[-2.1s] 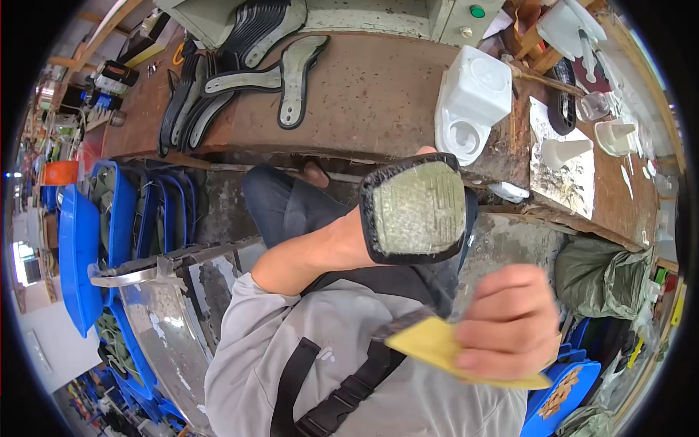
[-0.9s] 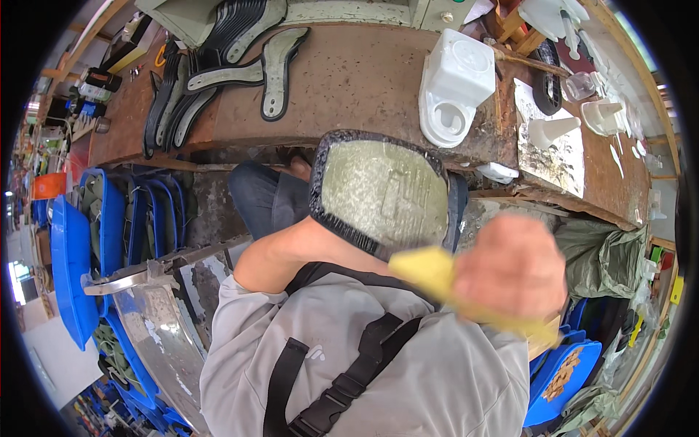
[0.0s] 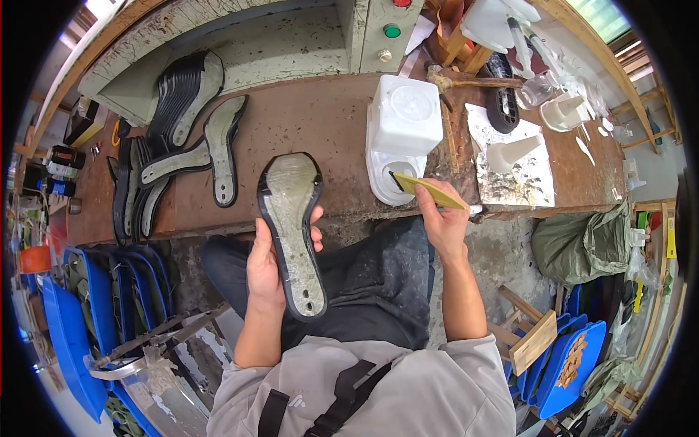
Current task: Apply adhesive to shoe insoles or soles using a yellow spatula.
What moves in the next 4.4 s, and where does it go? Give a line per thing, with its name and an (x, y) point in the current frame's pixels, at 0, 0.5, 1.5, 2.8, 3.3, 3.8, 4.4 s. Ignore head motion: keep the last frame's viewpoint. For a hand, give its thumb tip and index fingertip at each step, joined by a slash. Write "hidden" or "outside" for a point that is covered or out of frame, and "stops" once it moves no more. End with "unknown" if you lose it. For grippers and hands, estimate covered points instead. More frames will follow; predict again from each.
yellow spatula brush: (430, 191) (424, 187) (425, 312) (420, 195) (422, 273) (420, 326) (420, 334)
black-edged gray shoe sole: (293, 229) (311, 218) (353, 245) (349, 220) (349, 242) (343, 263) (329, 280)
left hand: (254, 221)/(303, 202) (282, 220)/(323, 210) (308, 322)/(359, 300) (319, 228)/(366, 222) (304, 256)/(370, 247) (284, 265)/(371, 235) (267, 278)/(363, 237)
right hand: (421, 189)/(421, 182) (425, 182)/(419, 182) (406, 324)/(419, 294) (426, 186)/(418, 180) (406, 279)/(411, 253) (401, 330)/(413, 309) (396, 356)/(404, 344)

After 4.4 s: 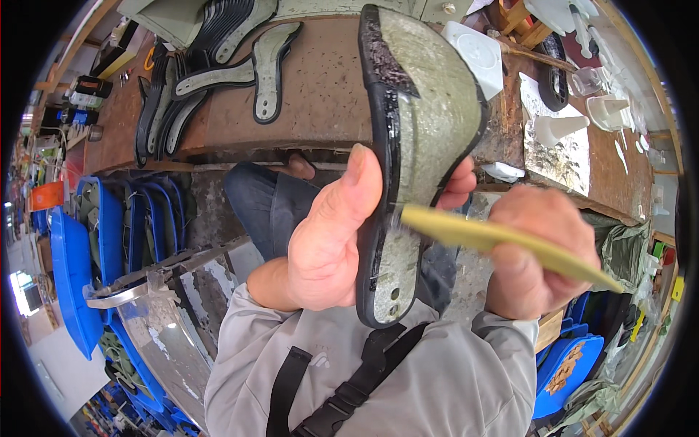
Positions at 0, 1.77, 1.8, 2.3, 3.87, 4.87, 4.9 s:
yellow spatula brush: (508, 244) (523, 324) (520, 298) (490, 214) (557, 179) (565, 143) (560, 139)
black-edged gray shoe sole: (410, 169) (367, 141) (363, 140) (351, 156) (378, 76) hidden hidden
left hand: (340, 149)/(448, 136) (277, 90)/(386, 58) (273, 89)/(383, 55) (251, 126)/(381, 78) (318, 156)/(399, 113) unknown
right hand: (473, 274)/(492, 253) (495, 321)/(496, 304) (504, 305)/(506, 292) (477, 215)/(481, 170) (547, 166)/(562, 142) (568, 139)/(564, 126) (563, 139)/(562, 124)

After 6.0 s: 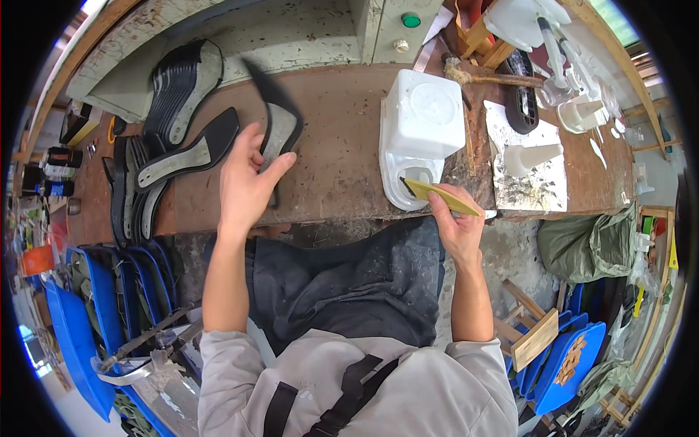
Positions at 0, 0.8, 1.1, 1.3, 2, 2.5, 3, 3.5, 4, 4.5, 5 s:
yellow spatula brush: (441, 197) (449, 227) (459, 243) (469, 275) (452, 351) (441, 386) (412, 414) (401, 417) (439, 384) (400, 414) (453, 356)
black-edged gray shoe sole: (277, 129) (347, 258) (351, 284) (351, 296) (357, 323) (366, 320) (365, 324) (362, 325) (361, 319) (357, 306) (360, 304)
left hand: (288, 158)/(259, 132) (349, 267)/(326, 250) (354, 313)/(341, 286) (355, 324)/(335, 306) (367, 344)/(320, 363) (383, 322)/(350, 346) (397, 300)/(338, 332) (392, 283)/(345, 307) (388, 273)/(339, 303) (379, 263)/(335, 296) (382, 294)/(323, 340)
right hand: (433, 196)/(435, 188) (446, 223)/(444, 209) (442, 237)/(444, 220) (447, 271)/(463, 248) (432, 353)/(443, 334) (424, 391)/(433, 374) (402, 411)/(414, 407) (389, 410)/(403, 414) (420, 386)/(428, 381) (388, 414)/(401, 408) (431, 359)/(439, 340)

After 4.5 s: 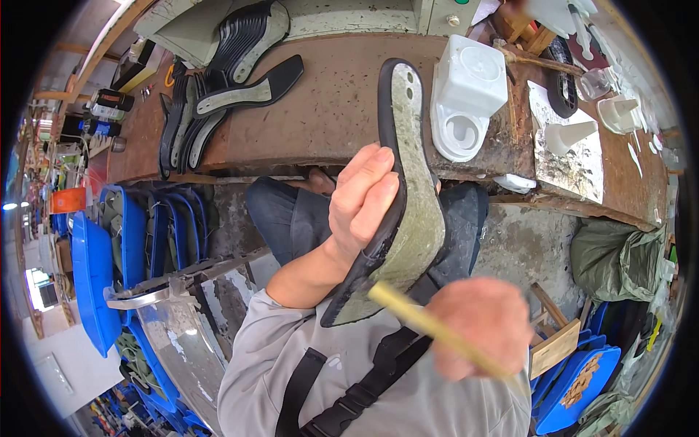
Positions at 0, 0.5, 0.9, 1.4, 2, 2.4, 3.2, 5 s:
yellow spatula brush: (439, 330) (502, 264) (529, 199) (519, 187) (488, 150) (483, 206) (433, 321) (508, 221)
black-edged gray shoe sole: (406, 208) (412, 195) (411, 209) (373, 181) (369, 162) (398, 180) (407, 220) (406, 232)
left hand: (431, 176)/(390, 177) (431, 204)/(373, 209) (388, 238)/(353, 237) (400, 179)/(381, 141) (393, 156)/(365, 126) (440, 161)/(403, 128) (423, 180)/(408, 147) (441, 251)/(453, 206)
right hand: (424, 329)/(442, 322) (478, 266)/(489, 241) (512, 192)/(517, 168) (516, 186)/(510, 173) (482, 148)/(482, 145) (470, 204)/(477, 185) (429, 327)/(439, 303) (526, 212)/(508, 206)

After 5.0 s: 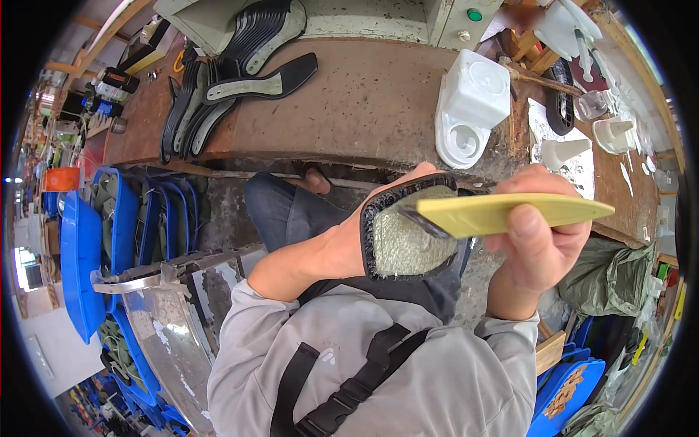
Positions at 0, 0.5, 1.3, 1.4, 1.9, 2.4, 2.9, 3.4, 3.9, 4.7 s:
yellow spatula brush: (511, 213) (513, 302) (496, 256) (499, 259) (468, 299) (505, 328) (523, 176) (501, 176) (487, 161) (497, 147)
black-edged gray shoe sole: (410, 227) (421, 231) (427, 243) (426, 243) (405, 212) (400, 190) (376, 148) (419, 158) (371, 165) (421, 162)
left hand: (442, 246)/(455, 205) (436, 288)/(462, 236) (417, 314)/(450, 281) (417, 311)/(452, 277) (421, 289)/(438, 262) (417, 280)/(454, 227) (347, 146)/(391, 147) (364, 220)/(408, 225) (345, 160)/(385, 156) (387, 182)/(430, 188)
right hand: (527, 205)/(511, 201) (468, 306)/(475, 287) (474, 278)/(480, 239) (477, 283)/(481, 246) (484, 317)/(486, 299) (503, 292)/(504, 279) (535, 171)/(523, 162) (478, 176)/(487, 154) (483, 156)/(484, 152) (487, 146)/(486, 138)

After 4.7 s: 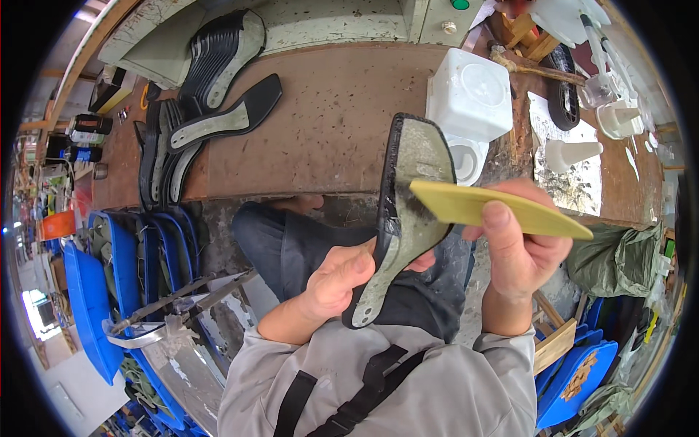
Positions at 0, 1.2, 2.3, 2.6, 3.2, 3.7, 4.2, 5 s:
yellow spatula brush: (498, 210) (475, 356) (480, 346) (469, 350) (467, 362) (454, 365) (480, 342) (482, 344)
black-edged gray shoe sole: (406, 219) (406, 276) (398, 284) (398, 272) (395, 270) (385, 276) (390, 277) (389, 280)
left hand: (366, 256)/(420, 242) (350, 294)/(431, 251) (335, 283)/(423, 268) (330, 271)/(422, 249) (342, 275)/(413, 234) (324, 267)/(412, 235) (323, 285)/(403, 225) (333, 280)/(402, 230)
right hand: (485, 211)/(485, 196) (450, 354)/(476, 341) (465, 340)/(488, 322) (444, 350)/(467, 334) (445, 361)/(460, 347) (431, 362)/(444, 354) (450, 355)/(475, 328) (468, 358)/(489, 337)

